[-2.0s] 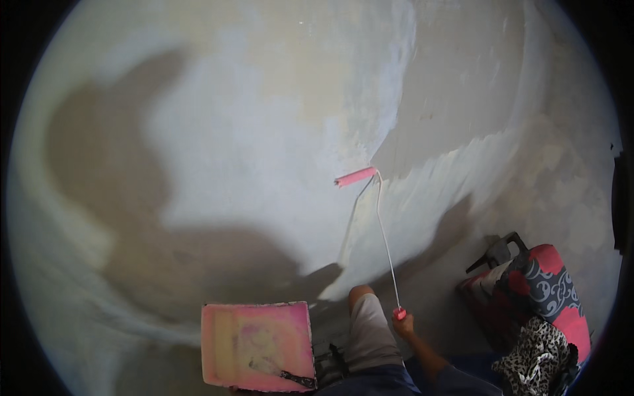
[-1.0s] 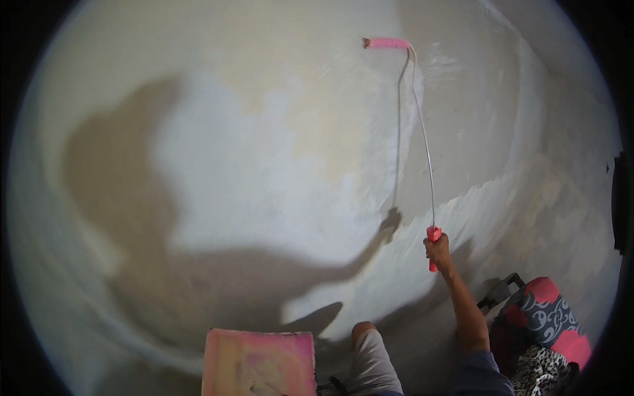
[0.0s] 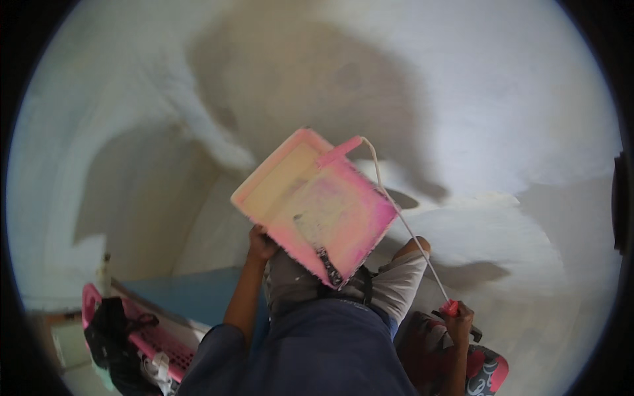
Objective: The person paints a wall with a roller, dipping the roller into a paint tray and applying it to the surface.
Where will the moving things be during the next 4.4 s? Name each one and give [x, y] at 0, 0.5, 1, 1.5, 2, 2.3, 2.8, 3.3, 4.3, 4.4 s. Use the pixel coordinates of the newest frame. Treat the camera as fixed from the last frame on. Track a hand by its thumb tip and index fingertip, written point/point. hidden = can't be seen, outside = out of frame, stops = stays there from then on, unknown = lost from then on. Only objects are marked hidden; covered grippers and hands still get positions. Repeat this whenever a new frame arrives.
long-handled pink paint roller: [401, 218] [364, 219] [374, 228] [385, 222] [369, 225] [389, 235] [395, 245] [402, 246] [389, 250] [388, 243]
right hand: [446, 309]/[451, 306] [437, 279]/[441, 270] [455, 293]/[460, 281] [470, 281]/[474, 266] [451, 285]/[457, 269] [469, 300]/[475, 291] [456, 310]/[462, 306] [460, 308]/[464, 306] [439, 323]/[444, 320] [436, 322]/[442, 319]

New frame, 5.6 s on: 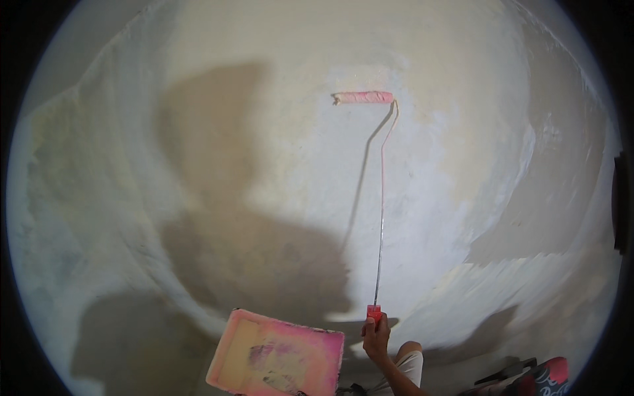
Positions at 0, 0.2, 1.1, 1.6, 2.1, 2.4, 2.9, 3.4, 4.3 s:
long-handled pink paint roller: [382, 203] [374, 172] [400, 195] [406, 161] [400, 214] [396, 208] [403, 199] [371, 196] [361, 217]
left hand: outside/[247, 383] outside/[243, 385] [240, 395]/[243, 382] outside/[244, 385] [238, 395]/outside outside/[243, 386] outside/[241, 387] outside/[245, 391] outside/[245, 393]
right hand: [370, 314]/[369, 316] [362, 291]/[362, 295] [378, 308]/[379, 311] [388, 274]/[385, 280] [380, 313]/[381, 315] [380, 310]/[381, 313] [386, 307]/[386, 308] [361, 300]/[365, 300] [354, 309]/[357, 309]

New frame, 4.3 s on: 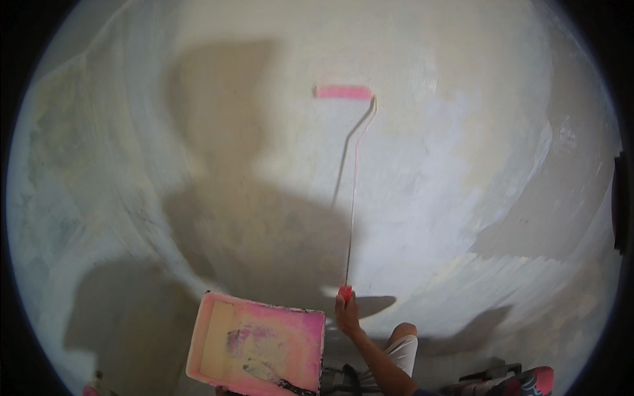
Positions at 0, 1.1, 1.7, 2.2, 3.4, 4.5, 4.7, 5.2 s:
long-handled pink paint roller: [355, 190] [339, 187] [335, 221] [383, 219] [353, 172] [371, 229] [411, 229] [438, 220]
left hand: [225, 386]/[225, 377] [222, 384]/[226, 371] [223, 382]/[226, 371] [219, 380]/[224, 373] [218, 380]/[222, 370] [218, 380]/[221, 367] [218, 380]/[221, 367] [203, 383]/[213, 369]
right hand: [340, 295]/[345, 293] [340, 291]/[346, 287] [339, 312]/[345, 306] [354, 322]/[357, 320] [337, 285]/[341, 284] [364, 334]/[365, 334] [379, 336]/[378, 337] [394, 362]/[398, 360]

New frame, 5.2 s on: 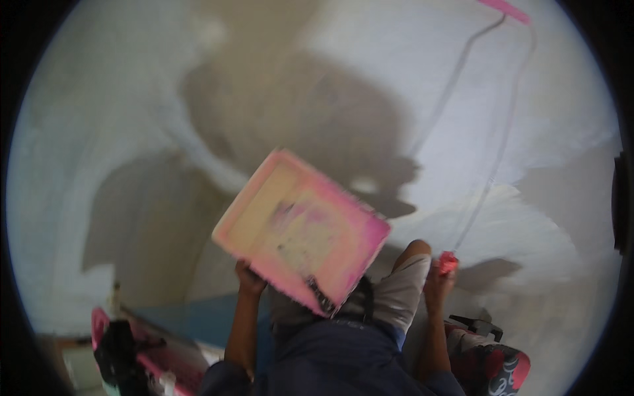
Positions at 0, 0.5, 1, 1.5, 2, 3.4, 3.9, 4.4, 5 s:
long-handled pink paint roller: [506, 134] [372, 228] [358, 234] [380, 229] [380, 235] [386, 253] [398, 260] [388, 251] [420, 181]
left hand: [242, 260]/[255, 244] [253, 253]/[262, 238] [253, 255]/[264, 237] [253, 257]/[263, 239] [252, 257]/[262, 239] [250, 258]/[256, 240] [249, 259]/[258, 239] [249, 260]/[257, 242] [241, 258]/[249, 241]
right hand: [437, 260]/[440, 260] [453, 298]/[463, 286] [441, 284]/[448, 272] [474, 286]/[482, 273] [466, 287]/[476, 271] [460, 312]/[470, 303] [466, 318]/[473, 307] [453, 312]/[462, 303] [442, 309]/[450, 305]

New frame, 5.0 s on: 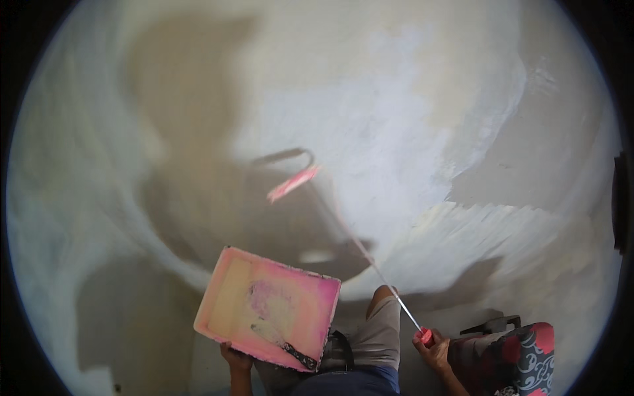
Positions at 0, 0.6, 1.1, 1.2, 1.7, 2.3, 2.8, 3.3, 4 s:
long-handled pink paint roller: [359, 245] [398, 172] [390, 159] [387, 136] [393, 175] [421, 155] [424, 142] [409, 178] [422, 134]
pink paint tray: [268, 309] [270, 304] [269, 304] [266, 306] [266, 305] [266, 308] [266, 308] [262, 308] [251, 307]
left hand: [227, 343]/[231, 329] [226, 340]/[231, 323] [226, 341]/[231, 324] [223, 342]/[228, 326] [224, 342]/[228, 324] [225, 341]/[229, 324] [222, 342]/[227, 325] [218, 344]/[222, 328] [211, 341]/[216, 330]
right hand: [415, 341]/[423, 334] [382, 293]/[387, 292] [366, 278]/[372, 277] [366, 262]/[370, 262] [370, 295]/[374, 295] [393, 273]/[399, 271] [398, 261]/[401, 264] [384, 293]/[390, 292] [400, 254]/[405, 255]

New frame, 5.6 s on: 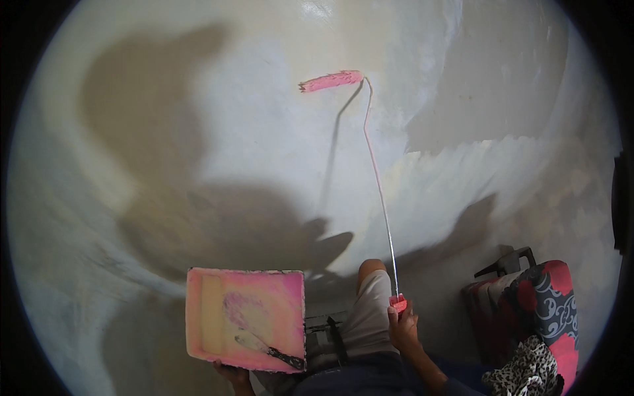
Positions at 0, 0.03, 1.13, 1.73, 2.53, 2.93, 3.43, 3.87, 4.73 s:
long-handled pink paint roller: [380, 188] [381, 187] [410, 204] [407, 181] [401, 237] [407, 224] [421, 230] [416, 209] [405, 215]
right hand: [390, 313]/[403, 305] [390, 312]/[402, 304] [412, 308]/[418, 304] [413, 294]/[422, 286] [407, 324]/[414, 318] [408, 308]/[415, 302] [420, 308]/[425, 305] [416, 296]/[422, 294] [411, 297]/[417, 297]

